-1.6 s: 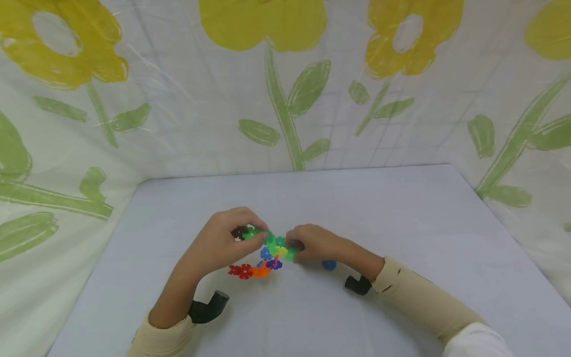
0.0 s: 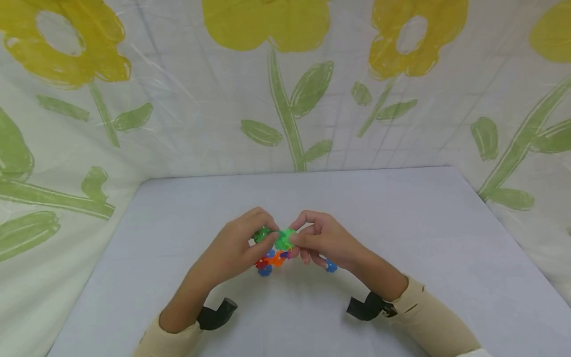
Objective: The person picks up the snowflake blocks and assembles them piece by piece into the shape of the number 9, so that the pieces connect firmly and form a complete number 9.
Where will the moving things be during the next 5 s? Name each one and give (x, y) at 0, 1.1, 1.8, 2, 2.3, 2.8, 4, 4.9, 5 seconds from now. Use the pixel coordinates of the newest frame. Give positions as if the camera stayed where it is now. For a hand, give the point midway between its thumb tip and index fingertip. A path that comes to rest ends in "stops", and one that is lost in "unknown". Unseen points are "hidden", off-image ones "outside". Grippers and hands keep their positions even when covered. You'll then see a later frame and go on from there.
light green snowflake block: (286, 238) (283, 241) (283, 244) (282, 243) (281, 241) (279, 241) (280, 241) (276, 238) (274, 235)
right hand: (287, 238) (285, 234) (278, 244) (280, 245) (283, 239) (293, 246) (287, 251) (289, 238) (294, 230)

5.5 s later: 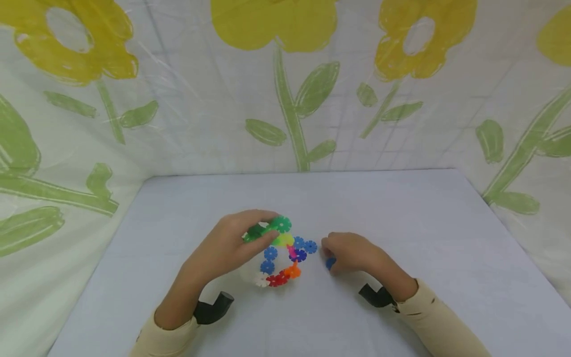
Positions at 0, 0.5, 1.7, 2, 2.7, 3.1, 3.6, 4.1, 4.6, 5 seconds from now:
multicolored snowflake block assembly: (275, 250) (276, 246) (285, 241) (285, 242) (284, 243) (282, 234) (283, 239) (283, 241) stops
green snowflake block: (282, 225) (282, 222) (291, 230) (286, 227) (269, 219) (264, 215) (264, 215) (267, 218) (269, 221) (269, 223)
blue snowflake block: (331, 263) (323, 245) (304, 228) (301, 227) (283, 217) (278, 213) (278, 213) (282, 217) stops
blue snowflake block: (310, 247) (310, 247) hidden hidden hidden hidden (308, 222) (304, 211) (300, 216) (297, 219)
left hand: (274, 229) (276, 226) (288, 233) (286, 230) (280, 223) (276, 218) (275, 219) (278, 222) (280, 225) (280, 227)
right hand: (327, 266) (319, 243) (303, 227) (299, 225) (300, 209) (308, 243) (305, 228) (301, 212) (296, 219) (293, 222)

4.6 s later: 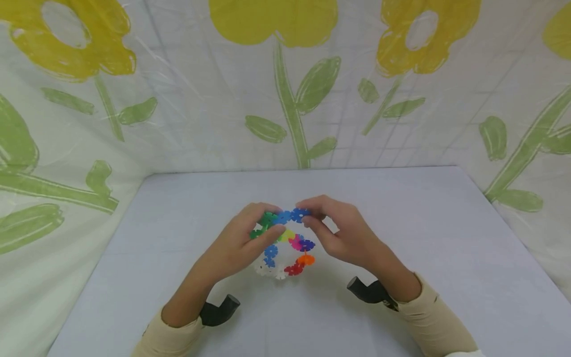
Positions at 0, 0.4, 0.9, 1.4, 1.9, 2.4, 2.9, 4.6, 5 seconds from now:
multicolored snowflake block assembly: (282, 242) (282, 242) (280, 241) (274, 244) (275, 244) (274, 246) (273, 250) (277, 259) (275, 257)
blue snowflake block: (300, 214) (297, 217) (293, 217) (285, 214) (287, 215) (286, 214) (288, 219) (293, 230) (289, 226)
blue snowflake block: hidden hidden hidden (298, 241) (298, 239) (304, 211) (304, 216) (309, 225) (306, 222)
blue snowflake block: (267, 266) (267, 266) (267, 266) (267, 266) (267, 266) (267, 266) (267, 266) hidden (303, 240)
right hand: (296, 218) (292, 220) (287, 221) (290, 213) (292, 241) (299, 220) (300, 219) unknown

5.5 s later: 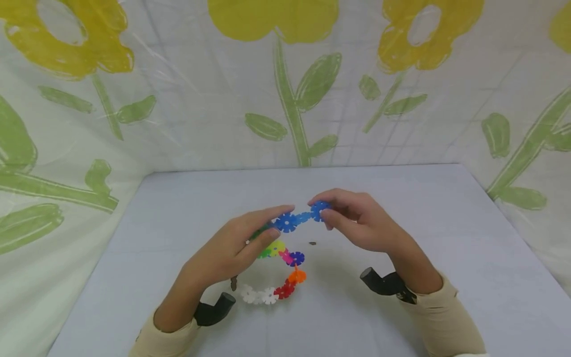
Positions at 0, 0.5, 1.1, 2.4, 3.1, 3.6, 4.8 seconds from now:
blue snowflake block: (286, 222) (287, 225) (284, 225) (282, 226) (274, 214) (277, 222) (269, 220)
blue snowflake block: (303, 217) (303, 220) (297, 222) (296, 222) (285, 207) (288, 214) (281, 212)
blue snowflake block: (320, 211) (316, 217) (308, 220) (311, 219) (297, 198) (299, 205) (293, 205)
blue snowflake block: hidden hidden hidden (307, 249) (324, 202) (318, 206) (309, 209)
left hand: (282, 222) (283, 224) (280, 224) (279, 224) (272, 215) (277, 218) (271, 218)
right hand: (313, 212) (309, 216) (300, 219) (300, 253) (315, 212) (312, 213) (302, 210)

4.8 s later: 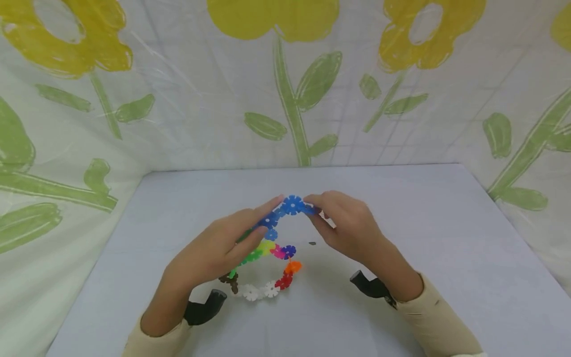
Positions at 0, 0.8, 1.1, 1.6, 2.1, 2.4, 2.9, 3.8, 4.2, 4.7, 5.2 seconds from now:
multicolored snowflake block assembly: (265, 250) (258, 255) (259, 254) (261, 251) (264, 253) (267, 255) (267, 253) (294, 253) (302, 257) (306, 255) (305, 251)
green snowflake block: hidden hidden hidden hidden hidden hidden hidden (299, 224) (322, 242) (331, 249) (329, 246)
blue snowflake block: hidden hidden hidden hidden hidden hidden hidden (308, 224) (327, 251) hidden hidden
blue snowflake block: (269, 220) (264, 223) (263, 222) (261, 220) (267, 225) (272, 227) (270, 227) (319, 225) (332, 261) (325, 269) (319, 267)
blue snowflake block: (280, 212) (275, 216) (274, 215) (272, 213) (278, 218) (283, 220) (281, 220) (329, 226) hidden hidden hidden
blue snowflake block: (293, 205) (288, 211) (286, 210) (284, 208) (291, 212) (294, 214) (294, 214) (340, 226) (341, 283) (324, 294) (314, 288)
blue snowflake block: (309, 209) (304, 218) (302, 216) (300, 214) (305, 218) (309, 217) (307, 220) (330, 272) (338, 291) (315, 298) (303, 291)
blue snowflake block: (271, 235) (271, 237) (293, 242) (322, 217) (320, 221) (322, 219) (320, 223) (353, 247) (336, 302) (307, 305) (293, 295)
right hand: (301, 210) (267, 241) (288, 245) (314, 227) (315, 231) (317, 230) (306, 231) (327, 231) (336, 274) (325, 285) (318, 283)

